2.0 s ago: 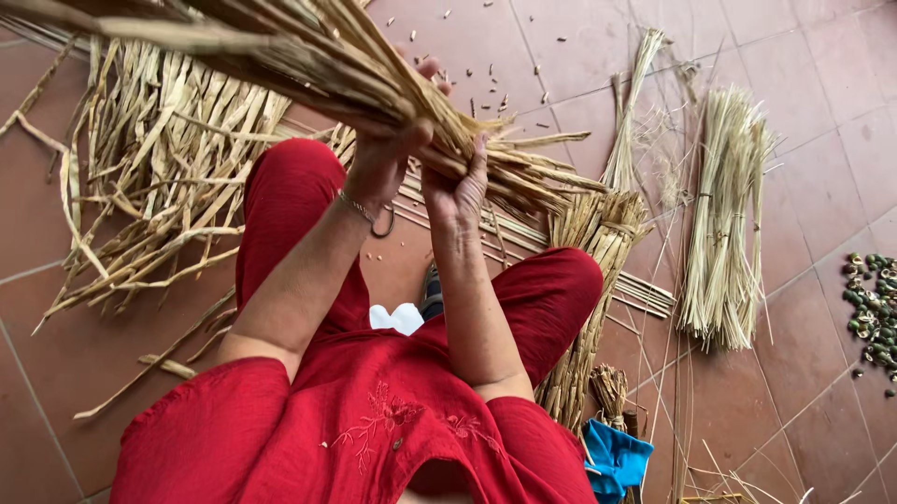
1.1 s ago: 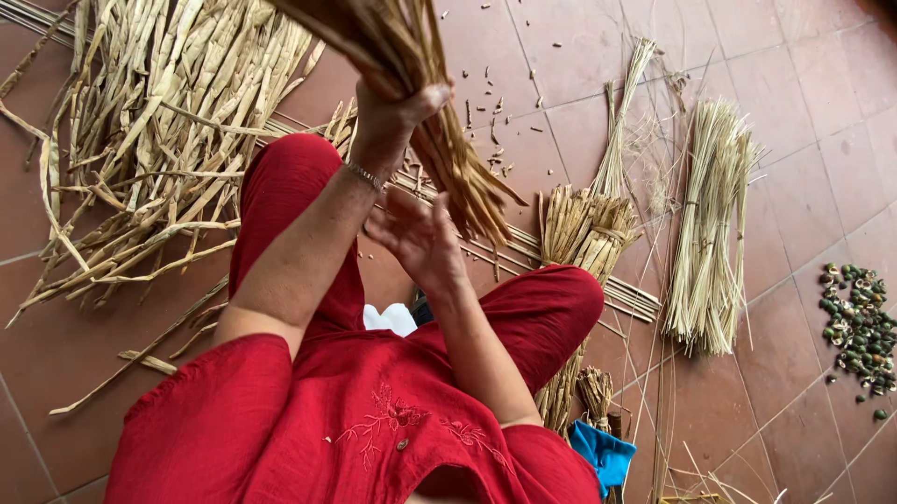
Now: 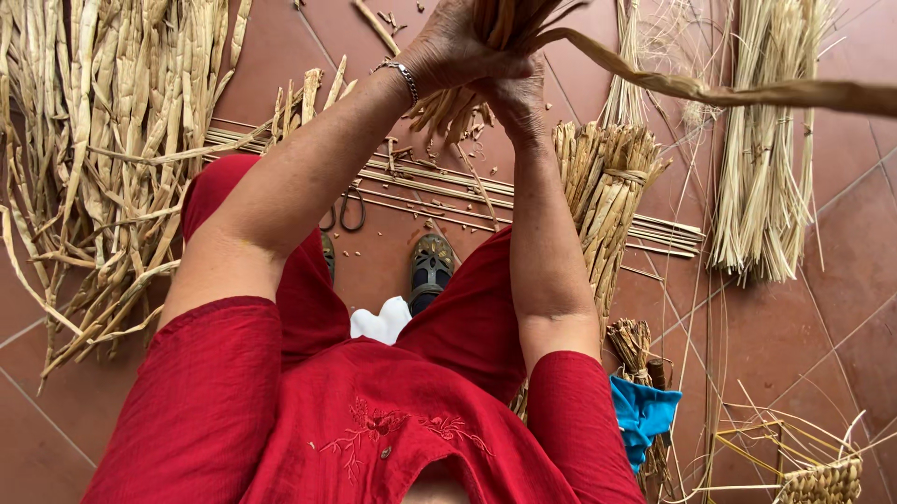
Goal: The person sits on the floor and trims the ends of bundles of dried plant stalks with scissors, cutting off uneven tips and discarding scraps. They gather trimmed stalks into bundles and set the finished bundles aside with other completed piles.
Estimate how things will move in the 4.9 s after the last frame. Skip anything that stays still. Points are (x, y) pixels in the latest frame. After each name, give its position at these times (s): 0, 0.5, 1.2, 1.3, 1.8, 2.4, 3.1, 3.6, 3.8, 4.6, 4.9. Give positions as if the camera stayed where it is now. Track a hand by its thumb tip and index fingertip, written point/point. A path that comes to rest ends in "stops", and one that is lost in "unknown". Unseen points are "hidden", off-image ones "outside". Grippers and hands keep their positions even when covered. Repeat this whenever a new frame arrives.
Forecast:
bundle of dried brown stalks: (493, 35) (496, 17) (512, 22) (533, 15) (523, 32) outside outside (435, 63) (438, 78) (438, 84) (427, 63)
left hand: (544, 69)/outside (532, 35)/outside (530, 65)/outside (533, 28)/outside (494, 54)/(502, 19) outside outside (452, 105)/(468, 35) (462, 120)/(470, 21) (456, 125)/(459, 74) (451, 68)/(435, 29)
right hand: (453, 64)/(482, 27) (469, 19)/outside (476, 18)/outside (493, 11)/outside (586, 23)/(590, 17) (519, 30)/(508, 21) (384, 150)/(370, 115) (432, 67)/(447, 17) (428, 75)/(446, 31) (449, 64)/(439, 39) (488, 31)/outside

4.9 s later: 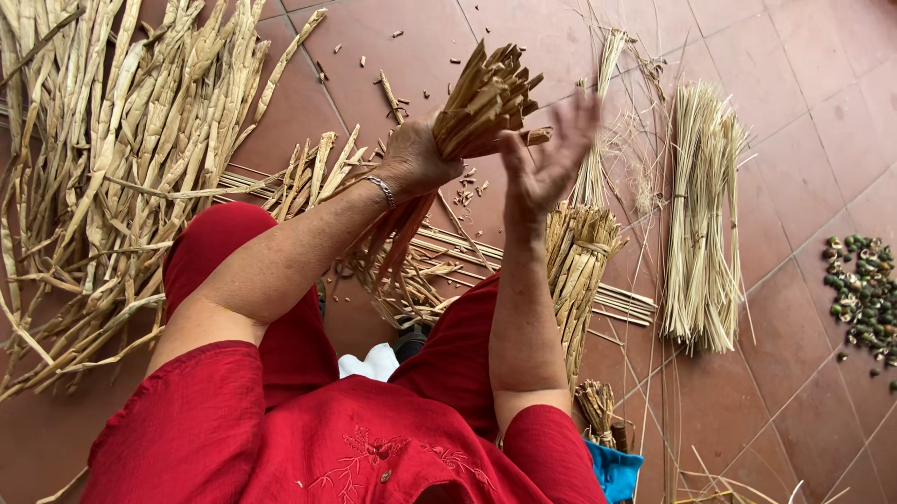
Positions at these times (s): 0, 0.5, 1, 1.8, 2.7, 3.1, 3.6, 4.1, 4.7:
bundle of dried brown stalks: (442, 154) (435, 150) (439, 154) (424, 179) (274, 127) (268, 111) (271, 132) (262, 81) (272, 77)
single dried stalk: (398, 115) (398, 115) (398, 115) (398, 115) (440, 184) (437, 186) (453, 139) (337, 88) hidden
left hand: (462, 160)/(451, 130) (453, 144)/(442, 107) (454, 159)/(444, 122) (437, 201)/(444, 168) (283, 89)/(278, 90) (286, 88)/(297, 62) (285, 80)/(290, 74) (266, 37)/outside (289, 46)/(288, 17)
right hand: (507, 145)/(587, 112) (449, 143)/(469, 126) (460, 139)/(481, 147) (583, 137)/(579, 85) (436, 184)/(439, 176) (430, 198)/(438, 181) (443, 140)/(442, 127) (367, 155)/(362, 119) (372, 164)/(372, 113)

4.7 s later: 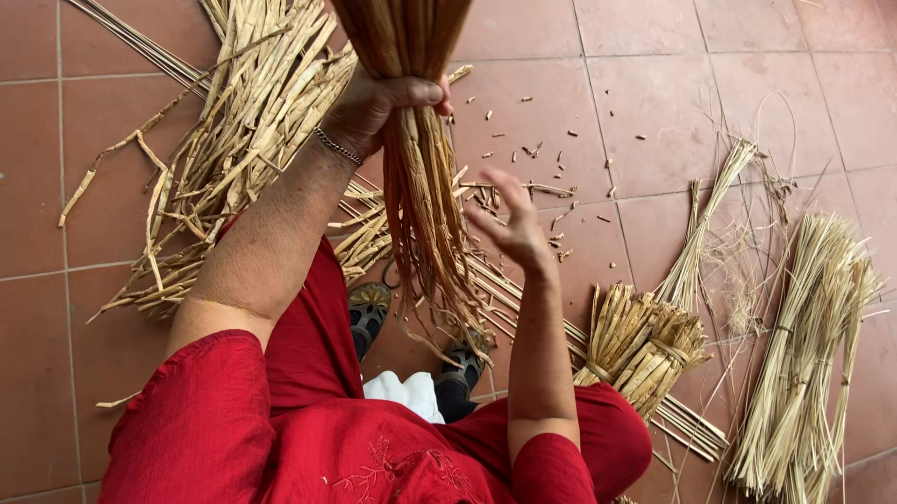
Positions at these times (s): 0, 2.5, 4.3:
bundle of dried brown stalks: (413, 119) (423, 151) (317, 201)
right hand: (470, 213)/(484, 167) (508, 183)/(523, 174) (573, 174)/(627, 159)

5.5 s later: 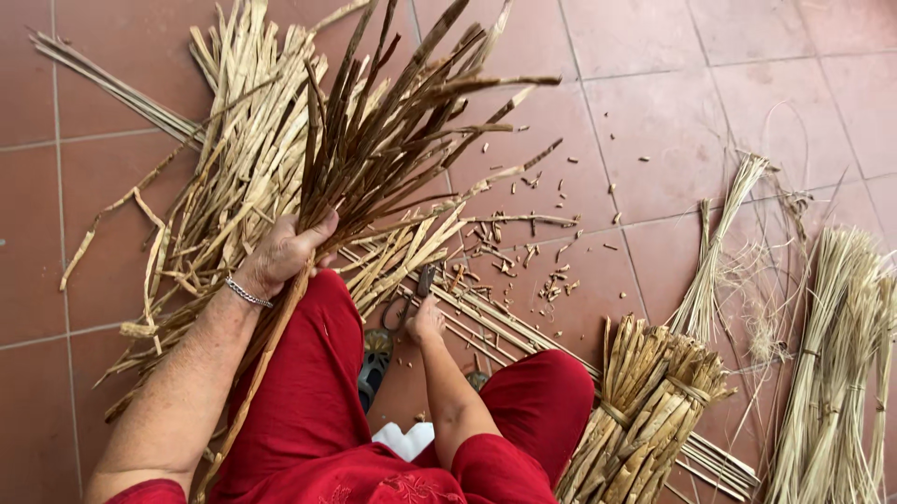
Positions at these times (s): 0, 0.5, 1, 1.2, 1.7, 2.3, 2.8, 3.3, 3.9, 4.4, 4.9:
bundle of dried brown stalks: (320, 224) (322, 233) (317, 296) (332, 302) (299, 308) (290, 313) (307, 310) (313, 311) (314, 304) (327, 313) (330, 322)
black metal scissors: (416, 294) (461, 301) (441, 393) (449, 384) (522, 386) (554, 419) (491, 431) (469, 383) (497, 412) (510, 459) (533, 422)
left hand: (337, 213)/(341, 228) (358, 240)/(348, 245) (351, 303)/(342, 305) (361, 325)/(344, 321) (325, 327)/(319, 323) (313, 332)/(306, 332) (329, 322)/(336, 318) (337, 326)/(346, 316) (336, 317)/(342, 312) (345, 341)/(351, 324) (343, 358)/(364, 323)
right hand: (408, 310)/(436, 285) (461, 272)/(463, 270) (460, 363)/(449, 308) (458, 358)/(458, 309) (523, 351)/(508, 312) (563, 379)/(532, 334) (506, 389)/(473, 328) (474, 346)/(455, 345) (511, 368)/(477, 326) (521, 411)/(487, 338) (522, 376)/(510, 353)

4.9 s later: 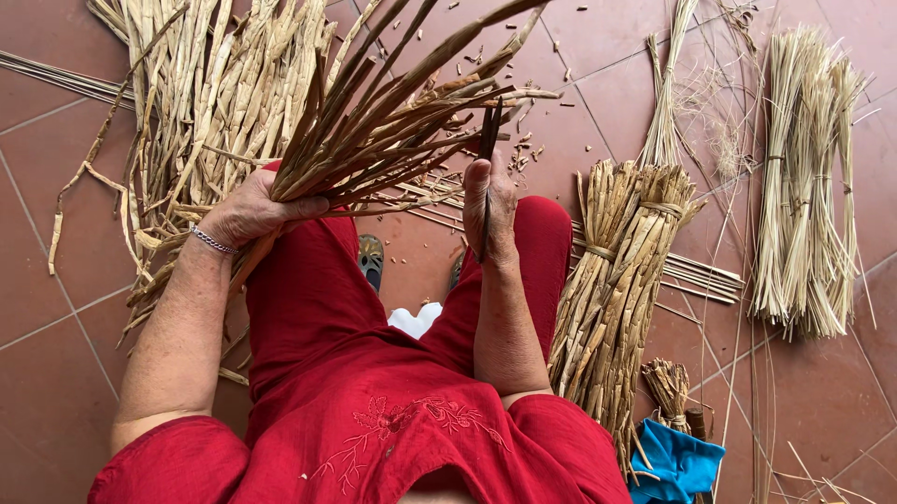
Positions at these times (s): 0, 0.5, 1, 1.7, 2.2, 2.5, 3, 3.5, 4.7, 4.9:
bundle of dried brown stalks: (301, 179) (301, 177) (318, 180) (318, 186) (317, 185) (320, 186) (321, 186) (318, 182) (318, 193) (318, 193)
black metal scissors: (486, 161) (491, 168) (489, 169) (485, 167) (519, 183) (436, 187) (419, 191) (419, 183) (445, 176) (451, 178)
left hand: (323, 208)/(335, 178) (324, 202)/(330, 179) (333, 210)/(341, 186) (336, 214)/(338, 194) (342, 201)/(319, 190) (347, 200)/(315, 189) (336, 202)/(322, 190) (330, 200)/(322, 187) (340, 201)/(313, 189) (334, 197)/(313, 183)
right hand: (481, 162)/(475, 170) (474, 182)/(474, 139) (490, 172)/(464, 168) (484, 174)/(465, 159) (526, 206)/(498, 150) (411, 190)/(433, 160) (399, 190)/(412, 173) (410, 184)/(407, 190) (456, 176)/(422, 171) (467, 173)/(428, 179)

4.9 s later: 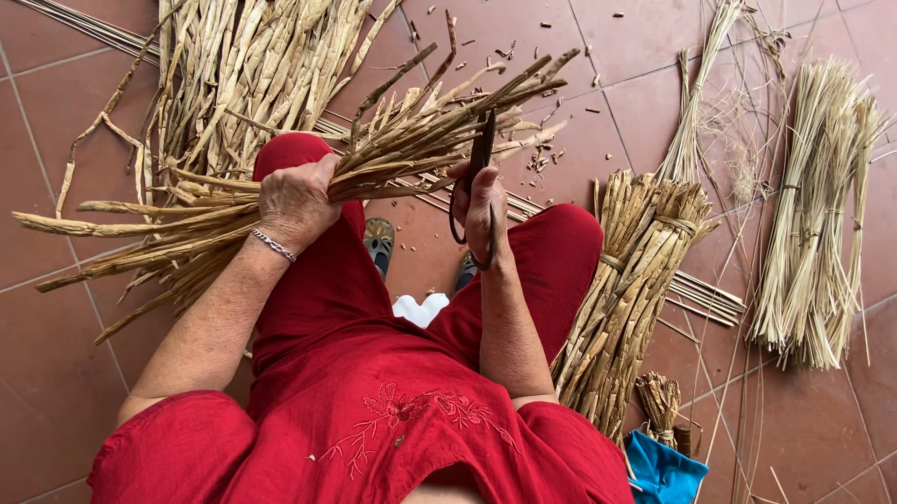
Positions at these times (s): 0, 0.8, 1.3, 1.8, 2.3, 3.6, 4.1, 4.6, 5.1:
bundle of dried brown stalks: (339, 175) (324, 169) (326, 164) (325, 164) (324, 165) (319, 161) (316, 168) stops
black metal scissors: (476, 175) (491, 166) (468, 175) (464, 181) (492, 176) (476, 168) (471, 173) (494, 165) (509, 175)
left hand: (355, 181)/(336, 164) (324, 174)/(319, 152) (334, 170)/(319, 147) (335, 167)/(318, 149) (333, 173)/(315, 150) (331, 172)/(310, 147) (336, 173)/(312, 158) (335, 175)/(304, 158) (331, 182)/(310, 165)
right hand: (494, 172)/(452, 173) (492, 173)/(468, 158) (472, 172)/(444, 175) (490, 170)/(436, 171) (517, 173)/(468, 167) (480, 166)/(456, 173) (472, 173)/(455, 178) (499, 164)/(469, 166) (508, 167)/(491, 165)

